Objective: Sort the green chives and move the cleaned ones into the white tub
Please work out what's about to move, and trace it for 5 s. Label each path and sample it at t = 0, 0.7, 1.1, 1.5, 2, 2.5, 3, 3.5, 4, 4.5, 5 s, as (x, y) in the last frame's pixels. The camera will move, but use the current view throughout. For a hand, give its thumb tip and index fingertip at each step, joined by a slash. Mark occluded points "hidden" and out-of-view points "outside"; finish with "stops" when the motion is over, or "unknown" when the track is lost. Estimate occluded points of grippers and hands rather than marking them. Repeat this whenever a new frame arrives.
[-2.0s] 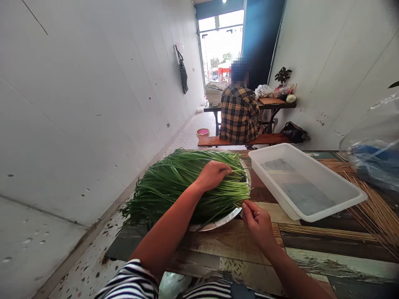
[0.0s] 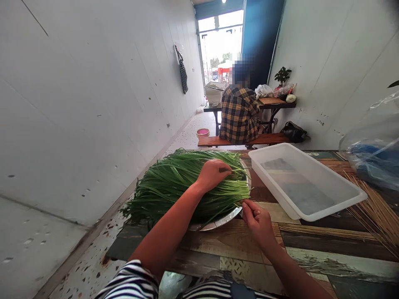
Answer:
left hand: (231, 172)/(233, 172) (230, 172)/(231, 173) (230, 172)/(231, 173) (230, 173)/(232, 173) (233, 180)/(238, 183) (228, 170)/(231, 169) (233, 172)/(233, 171) (231, 172)/(232, 171) (230, 171)/(234, 170) (230, 172)/(233, 171) (231, 171)/(234, 174)

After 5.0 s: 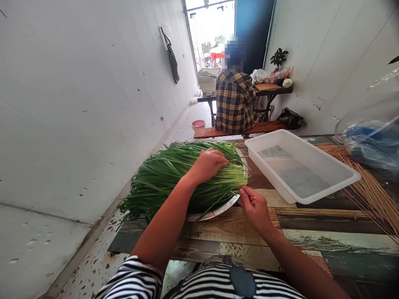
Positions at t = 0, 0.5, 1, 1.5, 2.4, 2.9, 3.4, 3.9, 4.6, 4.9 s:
left hand: (227, 161)/(230, 163) (227, 166)/(228, 166) (227, 160)/(229, 161) (224, 160)/(227, 161) (223, 161)/(228, 161) (223, 160)/(228, 159) (230, 162)/(231, 159) (229, 161)/(232, 162) (229, 156)/(232, 151) (230, 158)/(232, 157)

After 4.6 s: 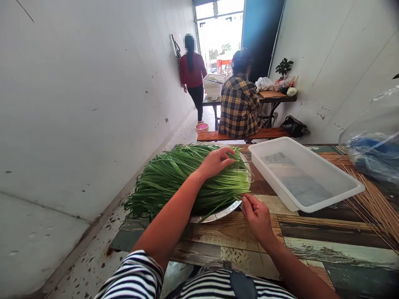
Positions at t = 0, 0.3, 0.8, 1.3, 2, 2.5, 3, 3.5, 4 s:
bunch of green chives: (218, 185) (218, 185) (218, 185) (218, 185) (218, 186) (218, 185) (218, 184) (218, 184) (202, 171)
left hand: (234, 161)/(236, 155) (234, 163)/(236, 162) (233, 164)/(234, 165) (234, 164)/(235, 168) (235, 166)/(235, 168) (235, 169)/(237, 170) (235, 167)/(236, 167) (236, 169)/(235, 165) (231, 195)/(213, 163)
right hand: (242, 198)/(240, 205) (242, 199)/(240, 204) (242, 198)/(240, 205) (242, 198)/(240, 205) (242, 198)/(240, 206) (242, 198)/(241, 207) (242, 198)/(238, 204) (244, 197)/(239, 202) (232, 171)/(233, 184)

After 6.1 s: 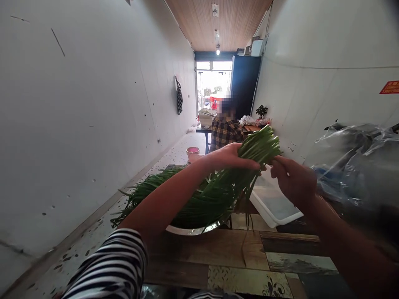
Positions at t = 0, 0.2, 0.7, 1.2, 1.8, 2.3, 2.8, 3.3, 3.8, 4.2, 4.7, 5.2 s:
bunch of green chives: (236, 168) (232, 153) (191, 184) (207, 198) (209, 200) (210, 201) (211, 203) (211, 203) (211, 203) (211, 203) (212, 204) (209, 200)
left hand: (257, 161)/(258, 159) (253, 148)/(250, 150) (206, 186)/(205, 183) (235, 182)/(236, 181) (223, 175)/(224, 176) (220, 177)/(222, 178) (220, 180)/(222, 180) (219, 181)/(221, 180) (219, 182)/(222, 181) (219, 182)/(223, 181) (220, 185)/(225, 185) (220, 180)/(221, 181)
right hand: (272, 160)/(265, 159) (268, 148)/(261, 144) (216, 192)/(209, 194) (228, 214)/(221, 214) (232, 213)/(226, 209) (232, 204)/(225, 202) (232, 206)/(226, 205) (233, 206)/(226, 205) (232, 206)/(226, 208) stops

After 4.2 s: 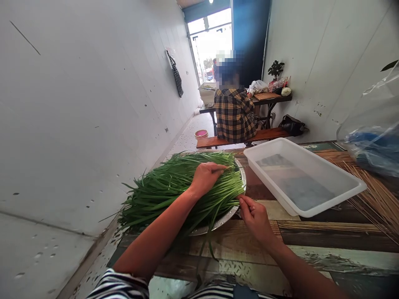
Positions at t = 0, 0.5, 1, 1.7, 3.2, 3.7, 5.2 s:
left hand: (223, 171)/(228, 169) (224, 174)/(230, 173) (224, 168)/(226, 168) (225, 165)/(226, 165) (225, 169)/(228, 168) (225, 162)/(231, 161) (228, 170)/(228, 173)

